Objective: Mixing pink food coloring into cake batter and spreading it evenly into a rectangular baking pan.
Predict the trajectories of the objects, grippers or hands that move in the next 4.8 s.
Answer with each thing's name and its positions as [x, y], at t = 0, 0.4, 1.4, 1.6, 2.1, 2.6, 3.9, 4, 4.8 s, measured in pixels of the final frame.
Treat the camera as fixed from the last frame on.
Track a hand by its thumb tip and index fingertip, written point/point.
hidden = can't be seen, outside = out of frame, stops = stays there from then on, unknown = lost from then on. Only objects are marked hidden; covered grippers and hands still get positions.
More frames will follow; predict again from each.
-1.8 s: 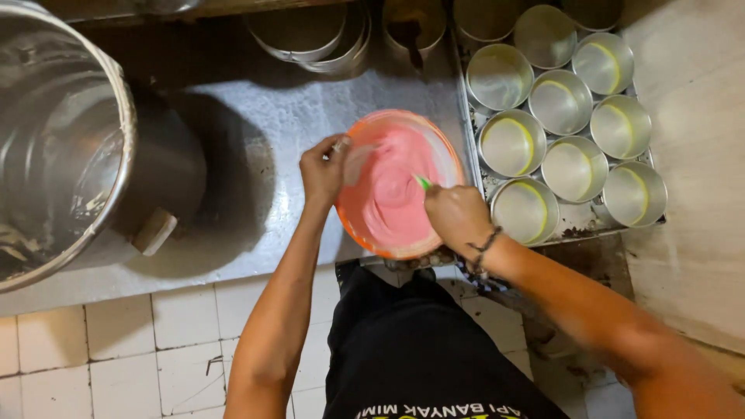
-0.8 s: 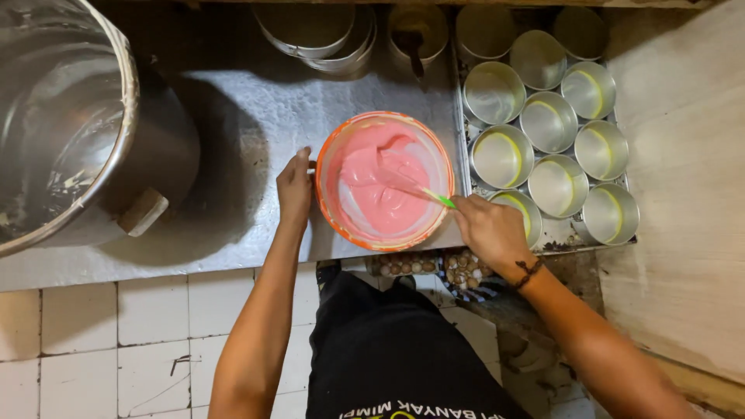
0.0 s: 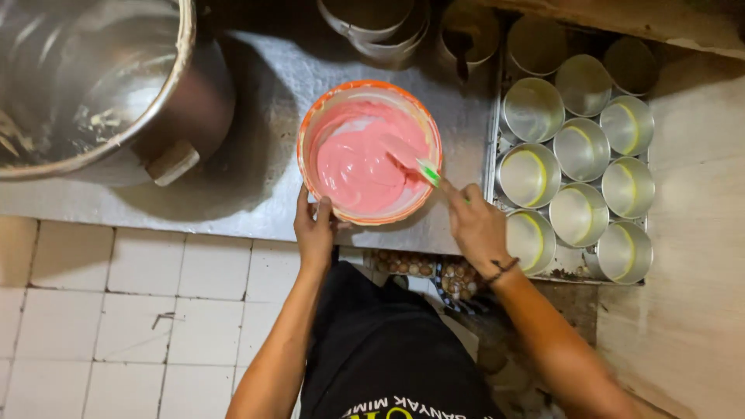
white plastic bowl with orange rim: [370, 152] [358, 151] [336, 163] [313, 162] [224, 159] [150, 55] [439, 142] [438, 150] [443, 186]
green-handled spatula: [424, 170] [473, 210] outside outside [573, 175] [452, 315] [512, 289] [506, 295] [452, 179]
rectangular paper-lined baking pan: hidden hidden outside outside [625, 149] [437, 214] [376, 226] [362, 221] [362, 221]
left hand: [323, 197]/[304, 182] [310, 194]/[292, 178] [277, 158]/[275, 161] unknown
right hand: [455, 206]/[444, 189] [508, 239]/[491, 224] outside outside [660, 274]/[656, 275] [423, 299]/[432, 301] [472, 286]/[472, 291] [479, 298]/[480, 302] [497, 188]/[489, 186]

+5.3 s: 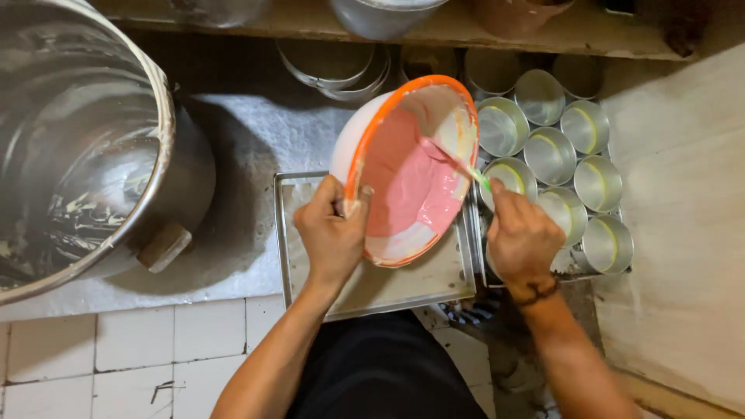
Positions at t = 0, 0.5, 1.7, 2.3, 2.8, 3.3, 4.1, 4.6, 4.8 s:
white plastic bowl with orange rim: [407, 170] [391, 156] [406, 214] [386, 187] [448, 184] [445, 196] [476, 214] [474, 217] [458, 191]
green-handled spatula: [468, 170] [509, 297] [423, 299] [467, 300] [488, 204] [490, 231] [470, 230] [521, 235] [464, 244]
left hand: [367, 190]/[344, 214] [322, 170]/[307, 194] [347, 193]/[319, 215] [324, 180]/[299, 189] [364, 190]/[348, 189] [373, 194]/[362, 205] [404, 214]/[391, 235] [407, 222]/[397, 243] [397, 213]/[390, 237]
right hand: [504, 202]/[494, 177] [532, 349]/[526, 313] [452, 350]/[445, 311] [492, 343]/[489, 324] [499, 226]/[498, 196] [508, 264]/[514, 235] [494, 256]/[494, 243] [519, 267]/[526, 238] [483, 275]/[483, 251]

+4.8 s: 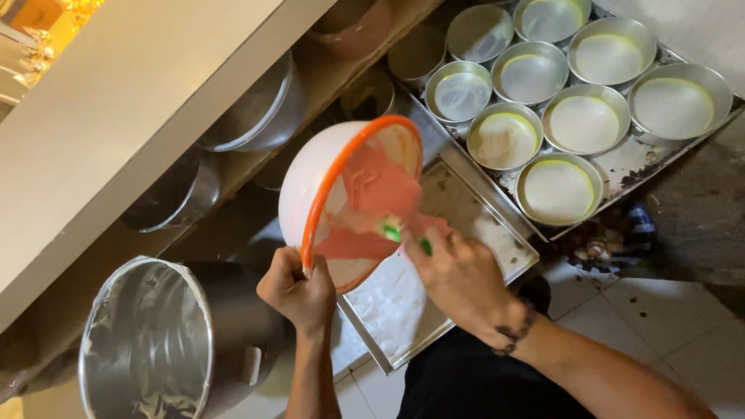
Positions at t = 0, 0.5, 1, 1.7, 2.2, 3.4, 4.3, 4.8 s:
white plastic bowl with orange rim: [349, 200] [374, 203] [361, 206] [375, 209] [378, 193] [348, 213] [340, 229] [363, 230]
green-handled spatula: [390, 232] [424, 179] [400, 225] [467, 176] [412, 240] [383, 260] [460, 242] [436, 215]
left hand: [312, 251]/[310, 274] [338, 255]/[333, 293] [338, 259]/[335, 297] [343, 271]/[343, 307] [349, 260]/[344, 292] [328, 279]/[330, 309] [321, 297]/[328, 326] [348, 298]/[359, 316]
right hand: [427, 243]/[411, 226] [450, 207]/[438, 182] [436, 248]/[422, 235] [492, 198]/[475, 178] [429, 252]/[421, 242] [397, 268]/[394, 265] [496, 247]/[483, 238] [470, 225]/[464, 221]

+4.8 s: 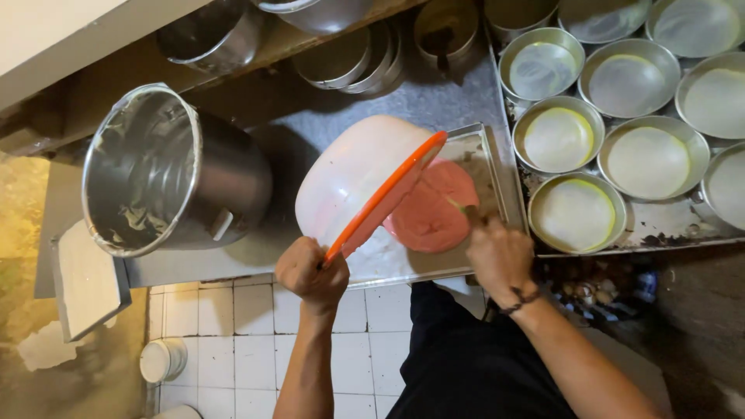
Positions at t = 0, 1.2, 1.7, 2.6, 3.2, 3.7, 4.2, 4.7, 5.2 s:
white plastic bowl with orange rim: [367, 186] [320, 183] [356, 197] [326, 188] [303, 172] [330, 141] [299, 114] [311, 142] [316, 147]
green-handled spatula: [452, 201] [419, 225] [447, 137] [479, 184] [422, 153] [418, 206] [455, 212] [457, 187] [354, 208]
left hand: [319, 247]/[321, 270] [278, 213]/[270, 237] [300, 214]/[290, 214] [284, 209]/[279, 244] [314, 215]/[312, 269] [317, 209]/[317, 256] [276, 205]/[288, 240] [290, 217]/[295, 247] [273, 221]/[275, 261]
right hand: [479, 230]/[475, 222] [469, 246]/[438, 232] [488, 161]/[481, 147] [536, 209]/[516, 186] [475, 179]/[456, 155] [456, 225]/[455, 215] [493, 229]/[481, 221] [497, 215]/[488, 201] [386, 232]/[378, 214]

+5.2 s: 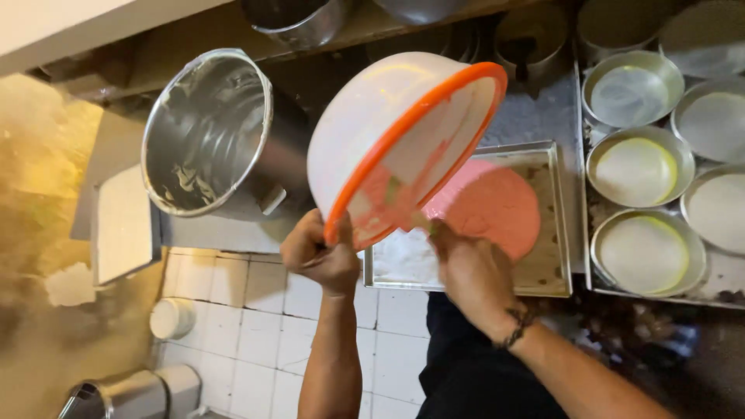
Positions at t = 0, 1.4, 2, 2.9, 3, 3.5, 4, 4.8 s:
white plastic bowl with orange rim: [403, 144] [358, 111] [379, 102] [397, 105] [378, 106] [372, 140] [396, 154] [638, 144]
green-handled spatula: [412, 212] [491, 238] [458, 213] [448, 229] [471, 224] [529, 242] [510, 165] [558, 296]
left hand: [342, 207]/[335, 248] [296, 166]/[304, 208] [342, 168]/[336, 216] [372, 175]/[354, 216] [353, 170]/[337, 212] [315, 166]/[315, 206] [342, 166]/[337, 201] [545, 161]/[543, 169]
right hand: [440, 244]/[434, 223] [542, 277]/[512, 246] [515, 229]/[503, 218] [501, 250]/[489, 240] [522, 255]/[514, 237] [569, 268]/[560, 262] [553, 191]/[558, 200] [591, 322]/[570, 312]

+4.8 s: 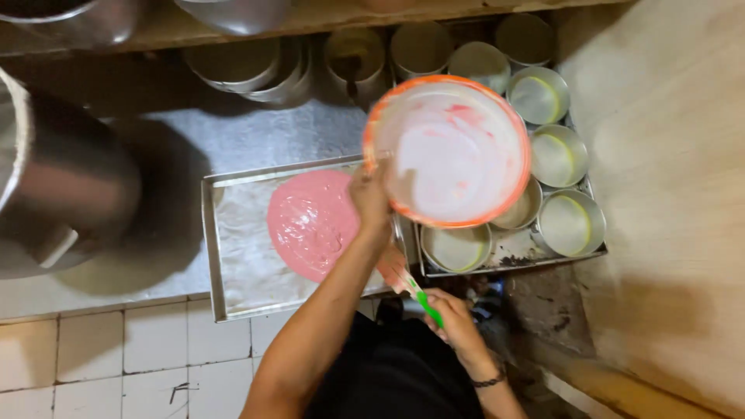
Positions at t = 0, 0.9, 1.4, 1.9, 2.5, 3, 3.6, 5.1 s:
white plastic bowl with orange rim: [446, 151] [550, 169] stops
green-handled spatula: [410, 284] [375, 235] [365, 237] [380, 223] [412, 220] [414, 222] [354, 233] [304, 236]
left hand: [385, 166]/[385, 173] [284, 295]/[273, 277] [291, 298]/[285, 274] [292, 299]/[286, 276] [295, 297]/[288, 276] [297, 299]/[291, 277] [298, 303]/[294, 278] [290, 311]/[291, 284]
right hand: [434, 302]/[420, 296] [394, 257]/[391, 250] [369, 267]/[374, 261] [379, 249]/[385, 245] [416, 245]/[424, 242] [412, 246]/[418, 239] [357, 260]/[359, 252] [311, 262]/[311, 255]

